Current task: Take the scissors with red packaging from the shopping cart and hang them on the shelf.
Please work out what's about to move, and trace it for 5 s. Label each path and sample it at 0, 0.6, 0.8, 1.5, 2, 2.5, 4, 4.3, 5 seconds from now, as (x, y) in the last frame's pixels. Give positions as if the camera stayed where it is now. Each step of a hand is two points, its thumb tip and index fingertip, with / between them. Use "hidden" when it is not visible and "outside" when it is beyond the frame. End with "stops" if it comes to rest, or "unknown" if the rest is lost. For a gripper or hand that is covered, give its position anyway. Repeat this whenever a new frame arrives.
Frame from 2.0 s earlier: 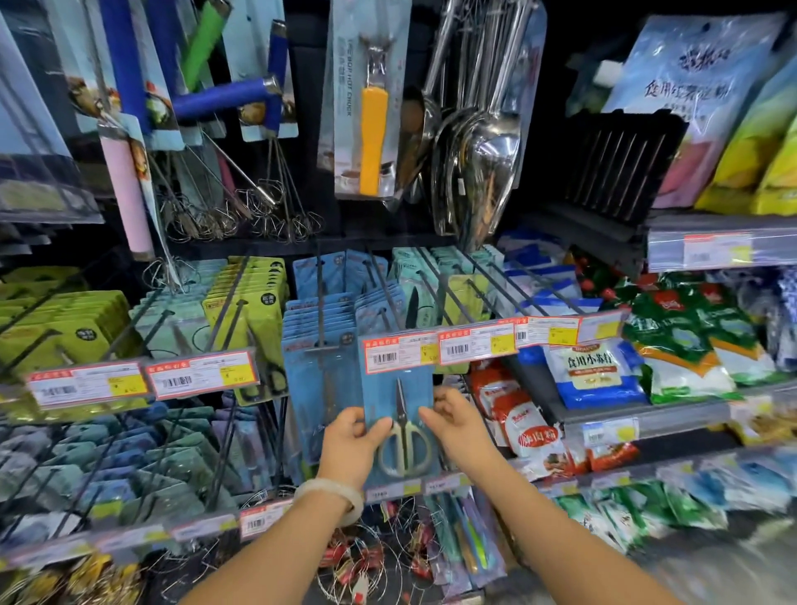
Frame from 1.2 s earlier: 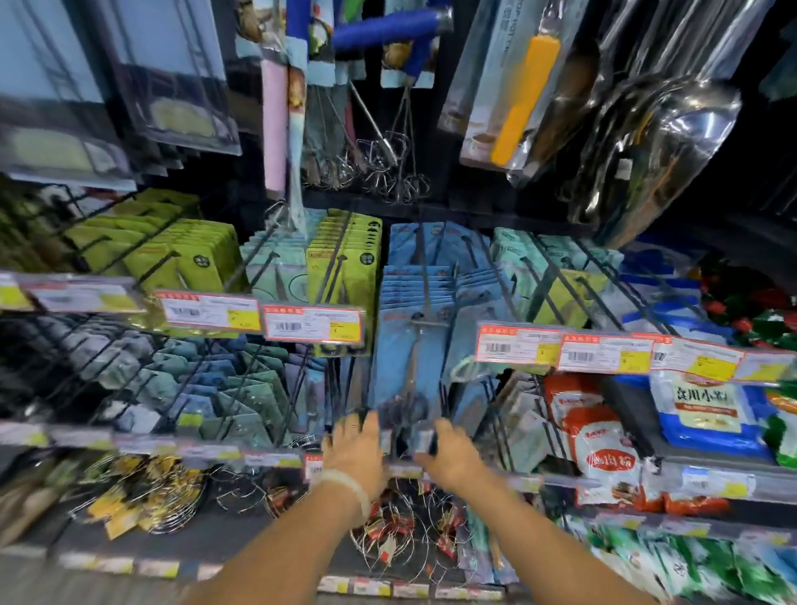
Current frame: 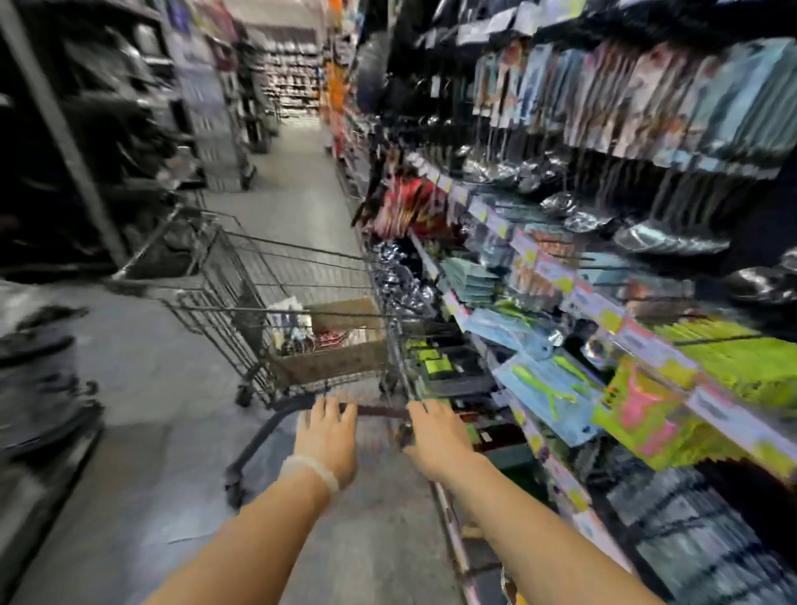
red scissors pack with Kitchen lettering: hidden hidden hidden (327, 316) (334, 327) (308, 290) (442, 303) (521, 405) (656, 492)
red scissors pack, white card: hidden hidden hidden hidden hidden (334, 303) (484, 344) (574, 481) (792, 593)
left hand: (349, 445)/(350, 395) (299, 304)/(294, 282) (301, 290)/(296, 272) (305, 313)/(306, 310) (308, 316)/(309, 315) (311, 297)/(307, 300) (440, 315)/(439, 325) (510, 432)/(523, 425) (636, 519)/(640, 505)
right hand: (407, 444)/(412, 406) (338, 308)/(342, 288) (338, 293)/(339, 280) (328, 321)/(335, 320) (332, 336)/(346, 337) (329, 311)/(335, 321) (474, 351)/(482, 350) (562, 497)/(574, 491) outside

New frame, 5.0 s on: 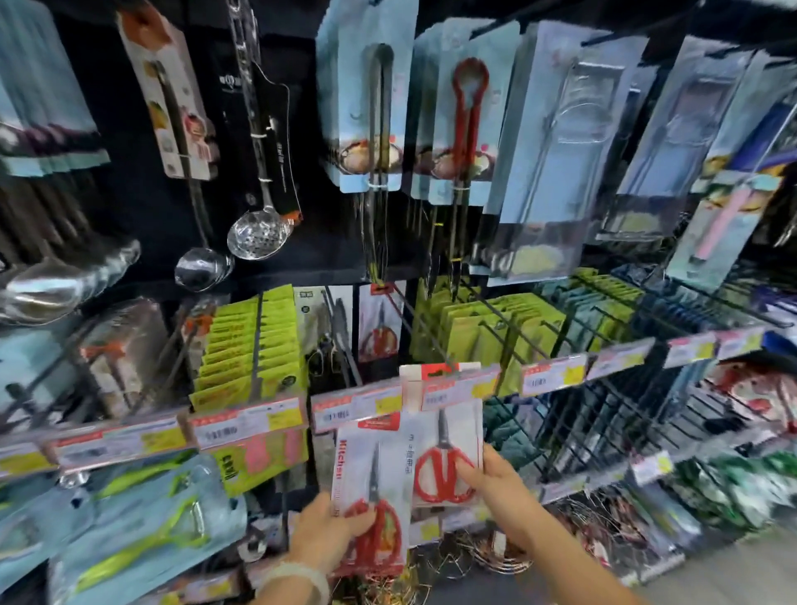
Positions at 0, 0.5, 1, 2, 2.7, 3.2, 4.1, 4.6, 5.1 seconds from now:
red scissors pack with Kitchen lettering: (372, 490) (379, 460) (403, 468) (438, 434) (423, 398) (401, 328) stops
red scissors pack, white card: (442, 437) (438, 431) (420, 392) (395, 320) (395, 320) hidden hidden hidden hidden
left hand: (377, 517)/(362, 501) (380, 498)/(373, 476) (407, 490)/(395, 471) (429, 453)/(425, 444) (417, 428)/(384, 409) (328, 579)/(283, 525) unknown
right hand: (453, 463)/(446, 449) (441, 465)/(430, 450) (438, 404)/(438, 414) (456, 457)/(448, 450) (441, 413)/(443, 415) (364, 544)/(354, 500) unknown

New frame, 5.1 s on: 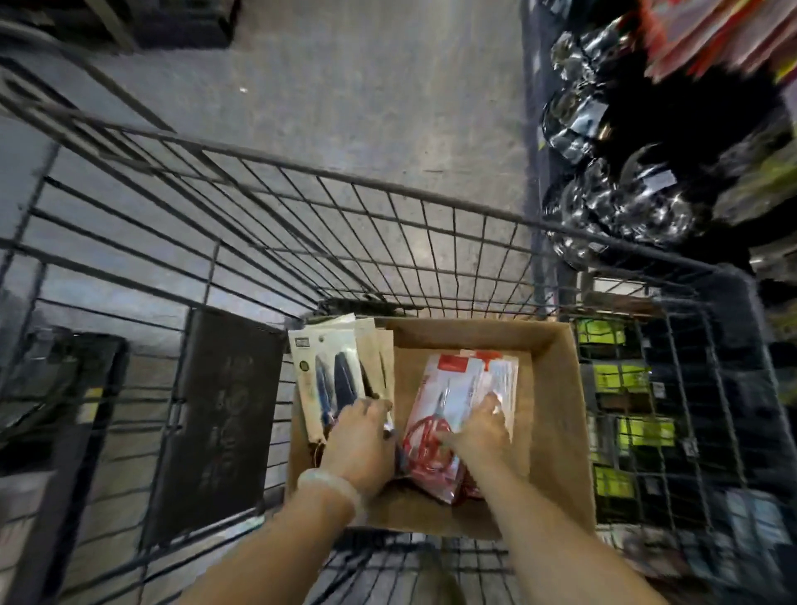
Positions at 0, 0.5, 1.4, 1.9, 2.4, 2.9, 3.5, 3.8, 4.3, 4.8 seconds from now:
red scissors pack with Kitchen lettering: (440, 422) (434, 389) (371, 396) outside hidden hidden hidden hidden hidden hidden
left hand: (394, 425)/(390, 394) (441, 410)/(418, 390) (373, 411)/(350, 394) outside unknown
right hand: (434, 426)/(488, 398) (446, 421)/(456, 410) (482, 435)/(503, 418) outside unknown

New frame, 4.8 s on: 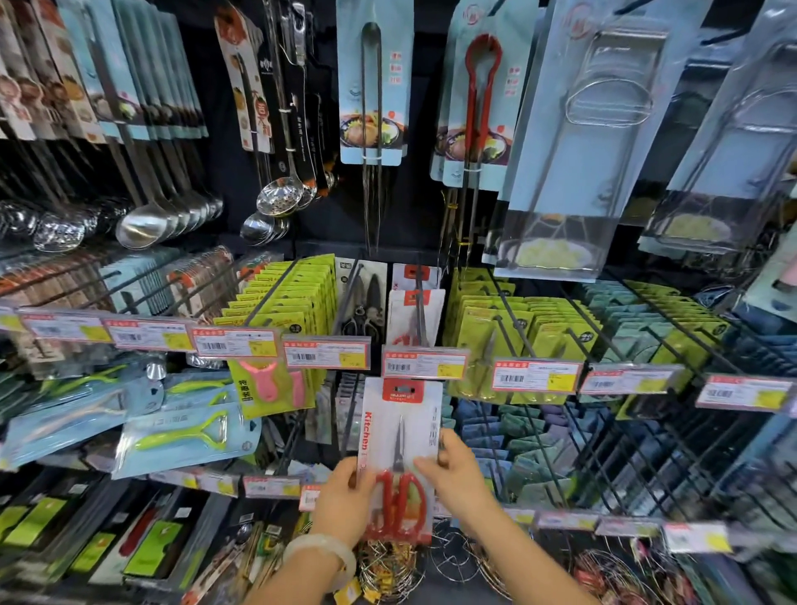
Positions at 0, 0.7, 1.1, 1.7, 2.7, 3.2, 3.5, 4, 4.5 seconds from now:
red scissors pack with Kitchen lettering: (400, 459) (411, 417) (410, 417) (365, 322) stops
left hand: (375, 463)/(378, 470) (385, 423)/(380, 442) (387, 421)/(392, 434) (306, 482)/(288, 427) unknown
right hand: (415, 461)/(415, 437) (429, 416)/(427, 409) (433, 418)/(428, 399) (335, 474)/(348, 445) outside outside outside outside outside

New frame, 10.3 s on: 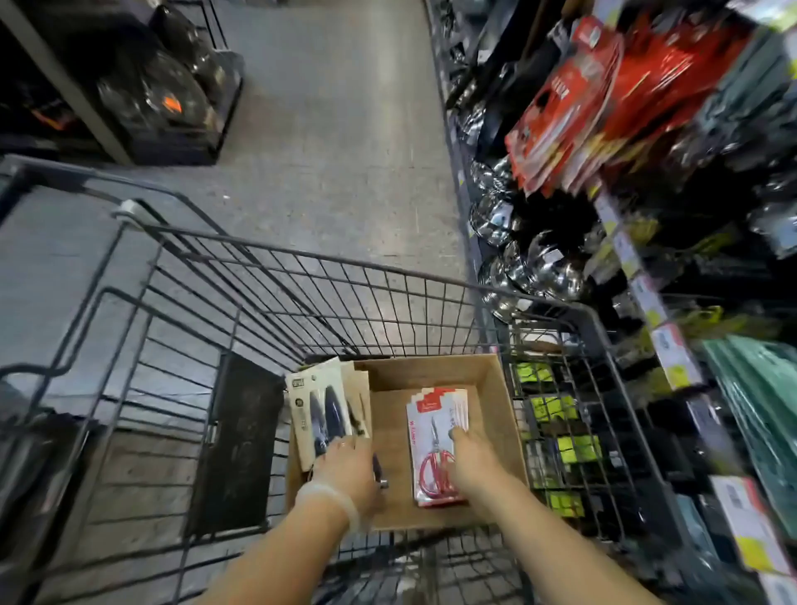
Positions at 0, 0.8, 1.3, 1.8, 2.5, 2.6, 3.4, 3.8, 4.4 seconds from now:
red scissors pack with Kitchen lettering: (435, 447) (447, 447) (396, 422) (394, 428) outside outside hidden hidden hidden
red scissors pack, white card: hidden hidden (443, 439) (463, 442) outside outside hidden hidden hidden
left hand: (375, 479)/(372, 441) (420, 452)/(405, 441) (404, 424)/(385, 422) (399, 432)/(381, 421) outside outside unknown
right hand: (446, 455)/(450, 431) (447, 450)/(460, 439) (433, 447)/(462, 432) (473, 446)/(478, 447) outside outside unknown

